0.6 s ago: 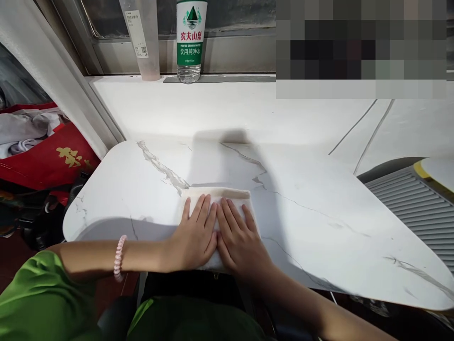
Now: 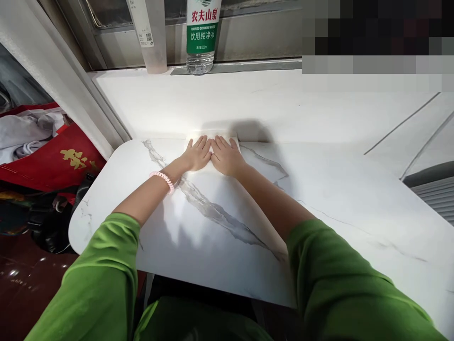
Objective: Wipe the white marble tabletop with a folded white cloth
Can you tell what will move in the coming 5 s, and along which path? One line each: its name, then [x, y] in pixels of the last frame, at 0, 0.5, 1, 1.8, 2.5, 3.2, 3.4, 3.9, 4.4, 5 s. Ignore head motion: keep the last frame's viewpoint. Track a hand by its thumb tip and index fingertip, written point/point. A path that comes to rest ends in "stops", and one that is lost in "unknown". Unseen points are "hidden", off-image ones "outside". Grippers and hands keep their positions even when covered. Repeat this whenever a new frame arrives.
folded white cloth: [212, 152] [205, 187] [170, 197] [174, 160] [121, 206] [152, 150] [153, 157] [177, 221] [175, 165] [180, 153]
left hand: [209, 153]/[209, 141] [205, 193]/[203, 173] [168, 199]/[168, 183] [171, 160]/[171, 149] [117, 207]/[124, 188] [148, 150]/[152, 141] [150, 157]/[152, 146] [177, 224]/[175, 200] [174, 167]/[174, 155] [178, 153]/[180, 144]
right hand: [213, 153]/[211, 141] [209, 192]/[205, 173] [170, 201]/[167, 183] [173, 162]/[173, 149] [116, 213]/[121, 188] [150, 153]/[151, 141] [154, 159]/[153, 147] [178, 227]/[174, 202] [178, 169]/[174, 156] [183, 155]/[179, 144]

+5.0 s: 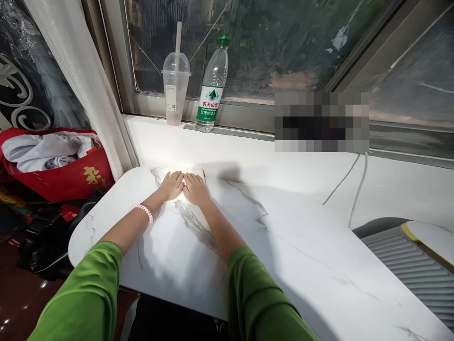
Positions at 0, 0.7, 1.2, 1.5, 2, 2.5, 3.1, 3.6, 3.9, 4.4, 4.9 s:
folded white cloth: [184, 183] [221, 253] [224, 194] [226, 188] [240, 224] [265, 222] [262, 203] [371, 297] [349, 249] [306, 201] [304, 238]
left hand: [182, 182]/[184, 175] [221, 256]/[222, 233] [224, 194]/[224, 183] [225, 185]/[225, 176] [241, 226]/[239, 208] [268, 226]/[265, 207] [263, 205]/[261, 191] [393, 312]/[365, 268] [358, 259]/[341, 231] [315, 204]/[307, 191] [313, 245]/[302, 223]
right hand: [186, 185]/[184, 175] [225, 262]/[219, 235] [229, 192]/[223, 184] [230, 185]/[224, 177] [248, 228]/[240, 210] [270, 226]/[263, 208] [268, 206]/[261, 193] [392, 304]/[357, 269] [361, 256]/[337, 232] [318, 205]/[305, 192] [316, 246]/[302, 223]

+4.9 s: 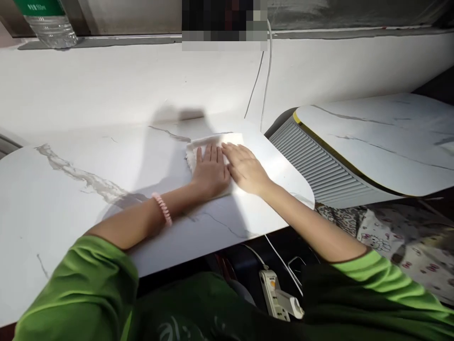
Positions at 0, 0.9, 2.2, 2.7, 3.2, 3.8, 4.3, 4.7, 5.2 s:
folded white cloth: [221, 164] [189, 136] [156, 153] [156, 149] [141, 233] [119, 150] [113, 183] [82, 248] [85, 159]
left hand: [227, 168]/[219, 151] [191, 135]/[191, 123] [154, 155]/[154, 139] [153, 151]/[152, 136] [141, 243]/[142, 211] [114, 153]/[116, 138] [110, 191]/[115, 171] [79, 255]/[82, 221] [81, 163]/[86, 148]
right hand: [230, 167]/[219, 151] [194, 133]/[187, 126] [158, 152]/[154, 140] [158, 149]/[152, 137] [145, 241]/[136, 211] [118, 151]/[116, 139] [113, 190]/[113, 170] [79, 257]/[78, 223] [82, 162]/[85, 147]

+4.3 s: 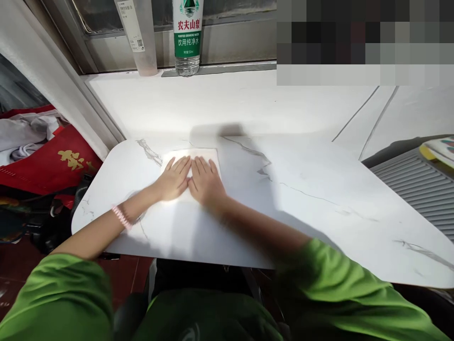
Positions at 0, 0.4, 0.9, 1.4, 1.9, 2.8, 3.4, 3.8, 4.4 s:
folded white cloth: [190, 173] [167, 216] [167, 149] [162, 164] [109, 216] [148, 153] [185, 205] [195, 148] [212, 195]
left hand: [188, 179]/[192, 164] [165, 221]/[170, 196] [164, 152]/[168, 141] [159, 167]/[164, 153] [103, 216]/[116, 198] [143, 153]/[148, 143] [186, 209]/[188, 188] [194, 149]/[194, 139] [215, 196]/[212, 177]
right hand: [191, 178]/[191, 162] [165, 222]/[165, 196] [166, 151]/[168, 140] [161, 165]/[162, 151] [104, 222]/[111, 196] [146, 153]/[146, 142] [188, 212]/[180, 190] [197, 150]/[193, 138] [218, 201]/[209, 179]

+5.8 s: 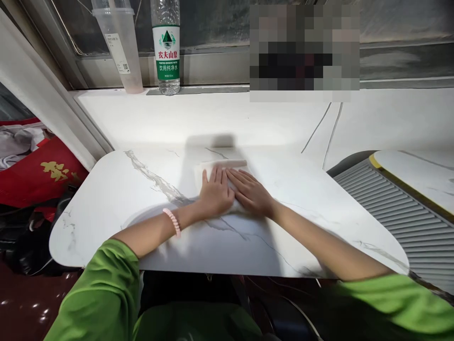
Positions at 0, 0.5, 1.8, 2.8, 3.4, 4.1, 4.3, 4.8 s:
folded white cloth: [223, 186] [258, 211] [315, 225] [285, 156] [274, 196] [245, 175] [239, 160] [239, 162]
left hand: [230, 187]/[224, 170] [272, 220]/[262, 194] [331, 229]/[310, 200] [293, 155]/[288, 144] [286, 200]/[279, 181] [250, 176]/[246, 162] [244, 158]/[241, 148] [242, 163]/[240, 150]
right hand: [232, 189]/[222, 172] [270, 219]/[264, 195] [336, 225]/[311, 201] [295, 155]/[286, 144] [288, 202]/[280, 181] [254, 177]/[244, 162] [248, 158]/[241, 147] [245, 163]/[239, 150]

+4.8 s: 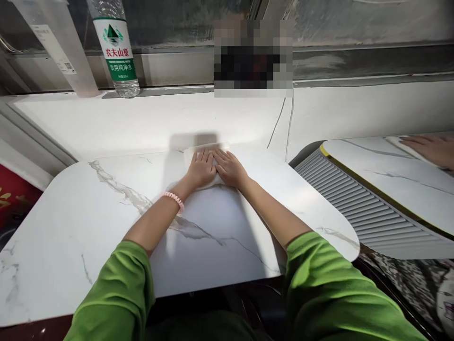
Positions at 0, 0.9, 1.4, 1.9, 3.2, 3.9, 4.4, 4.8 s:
folded white cloth: [211, 165] [150, 180] [149, 167] [140, 250] [63, 239] [97, 181] [116, 181] [144, 265]
left hand: [213, 165]/[210, 153] [149, 182]/[149, 168] [147, 167]/[148, 156] [139, 254]/[139, 225] [57, 238]/[71, 215] [92, 182]/[98, 171] [110, 181]/[116, 169] [146, 266]/[146, 235]
right hand: [216, 165]/[210, 153] [152, 179]/[148, 168] [151, 164]/[148, 156] [142, 250]/[137, 224] [56, 244]/[66, 215] [93, 183]/[98, 169] [114, 181]/[116, 168] [147, 266]/[141, 235]

